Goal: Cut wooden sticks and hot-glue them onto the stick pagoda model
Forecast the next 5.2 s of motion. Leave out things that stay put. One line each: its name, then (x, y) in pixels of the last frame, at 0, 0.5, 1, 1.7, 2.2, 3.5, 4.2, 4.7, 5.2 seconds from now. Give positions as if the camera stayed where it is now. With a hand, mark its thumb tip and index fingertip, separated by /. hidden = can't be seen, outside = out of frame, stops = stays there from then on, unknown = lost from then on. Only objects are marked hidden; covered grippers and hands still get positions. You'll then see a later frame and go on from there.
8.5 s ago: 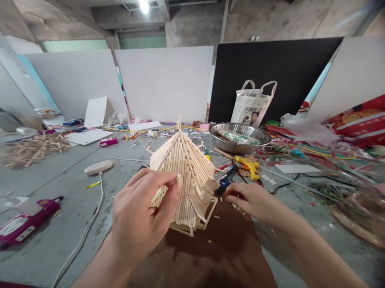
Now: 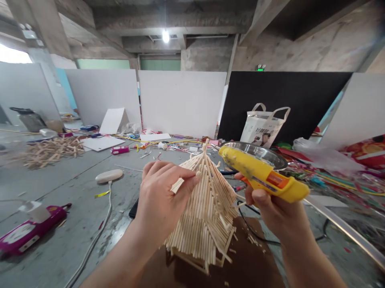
yellow hot glue gun: (260, 175) (253, 177) (249, 177) (249, 178) (248, 178) (259, 176) (275, 183) (262, 195) (262, 197)
short wooden stick piece: (198, 174) (197, 174) (198, 173) (198, 173) (197, 173) (198, 174) (196, 173) (198, 160) (203, 150)
left hand: (195, 178)/(194, 179) (196, 178)/(193, 179) (195, 178)/(193, 180) (195, 177)/(193, 180) (195, 177)/(193, 181) (195, 177)/(193, 180) (192, 178)/(191, 181) (193, 163)/(191, 167) (202, 153)/(199, 158)
right hand: (248, 186)/(240, 179) (242, 189)/(239, 188) (238, 190)/(236, 183) (236, 191)/(238, 186) (236, 191)/(236, 186) (242, 188)/(243, 183) (271, 177)/(273, 189) (263, 183)/(275, 196) (236, 155)/(234, 156)

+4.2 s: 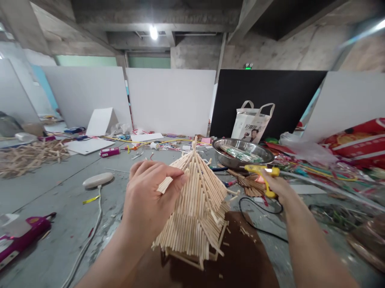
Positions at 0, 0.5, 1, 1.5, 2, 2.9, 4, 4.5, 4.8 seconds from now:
yellow hot glue gun: (263, 176) (253, 188) (249, 193) stops
short wooden stick piece: (186, 171) (187, 158) (193, 148) (193, 145) stops
left hand: (183, 176)/(181, 179) (183, 161)/(181, 166) (192, 151)/(189, 156) (193, 148)/(188, 154) (192, 148)/(188, 154) (195, 147)/(187, 151) (194, 151)/(185, 153) (193, 148)/(186, 153) (194, 147)/(188, 153)
right hand: (260, 171)/(262, 182) (253, 177)/(264, 188) (226, 151)/(224, 152) (199, 144)/(195, 141) (196, 143)/(198, 143) stops

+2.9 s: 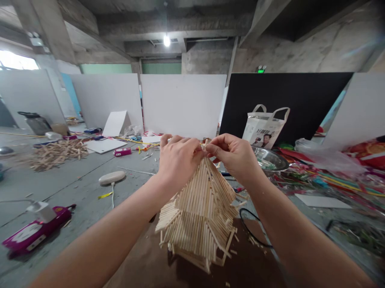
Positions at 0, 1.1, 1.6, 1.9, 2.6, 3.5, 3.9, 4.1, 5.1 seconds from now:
left hand: (205, 151)/(197, 154) (204, 154)/(196, 156) (203, 152)/(196, 156) (205, 151)/(198, 156) (205, 150)/(199, 155) (203, 153)/(199, 154) (190, 153)/(188, 158) (177, 161)/(173, 169) (178, 225)/(168, 199)
right hand: (206, 146)/(209, 148) (209, 147)/(210, 149) (208, 146)/(209, 149) (208, 147)/(209, 149) (207, 146)/(208, 149) (208, 146)/(209, 148) (216, 148)/(215, 149) (249, 161)/(245, 168) (239, 237)/(240, 243)

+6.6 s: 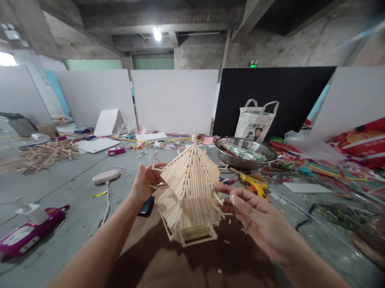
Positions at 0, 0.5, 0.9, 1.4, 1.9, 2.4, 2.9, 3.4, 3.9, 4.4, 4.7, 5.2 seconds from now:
yellow hot glue gun: (255, 185) (255, 185) (255, 185) (255, 185) (254, 178) (228, 132) (198, 136) (203, 141) stops
short wooden stick piece: (233, 198) (221, 156) (208, 176) (197, 179) (194, 172) (192, 171) (194, 171) stops
left hand: (143, 162)/(166, 166) (166, 161)/(164, 155) (204, 183)/(210, 174) (191, 181)/(195, 175) (189, 176)/(192, 169) (189, 175)/(191, 169) (192, 175)/(194, 169) stops
right hand: (235, 197)/(228, 198) (223, 157)/(219, 161) (210, 176)/(206, 181) (258, 177)/(262, 184) (258, 183)/(263, 193) (253, 159)/(252, 158) (229, 173)/(224, 165) (226, 174)/(226, 179) (224, 175)/(221, 169) (223, 174)/(220, 168) (222, 173)/(219, 167) (221, 172)/(219, 169)

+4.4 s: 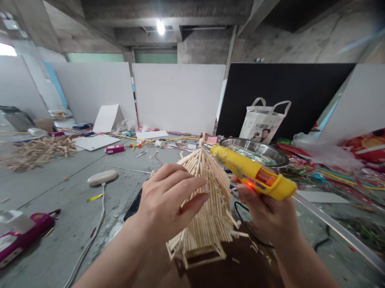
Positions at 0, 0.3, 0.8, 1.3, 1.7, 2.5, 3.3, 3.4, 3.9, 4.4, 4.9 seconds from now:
short wooden stick piece: (208, 187) (207, 187) (208, 189) (207, 189) (205, 187) (204, 187) (201, 157) (202, 152) (205, 146) stops
left hand: (204, 192)/(207, 184) (203, 193)/(207, 185) (204, 193)/(208, 186) (203, 194)/(206, 185) (201, 193)/(204, 184) (200, 192)/(204, 184) (196, 162)/(201, 156) (198, 156)/(203, 149) (199, 148)/(205, 142) stops
right hand: (239, 188)/(235, 180) (238, 187)/(233, 178) (237, 185)/(233, 181) (237, 187)/(234, 185) (237, 188)/(235, 186) (268, 173)/(263, 174) unknown

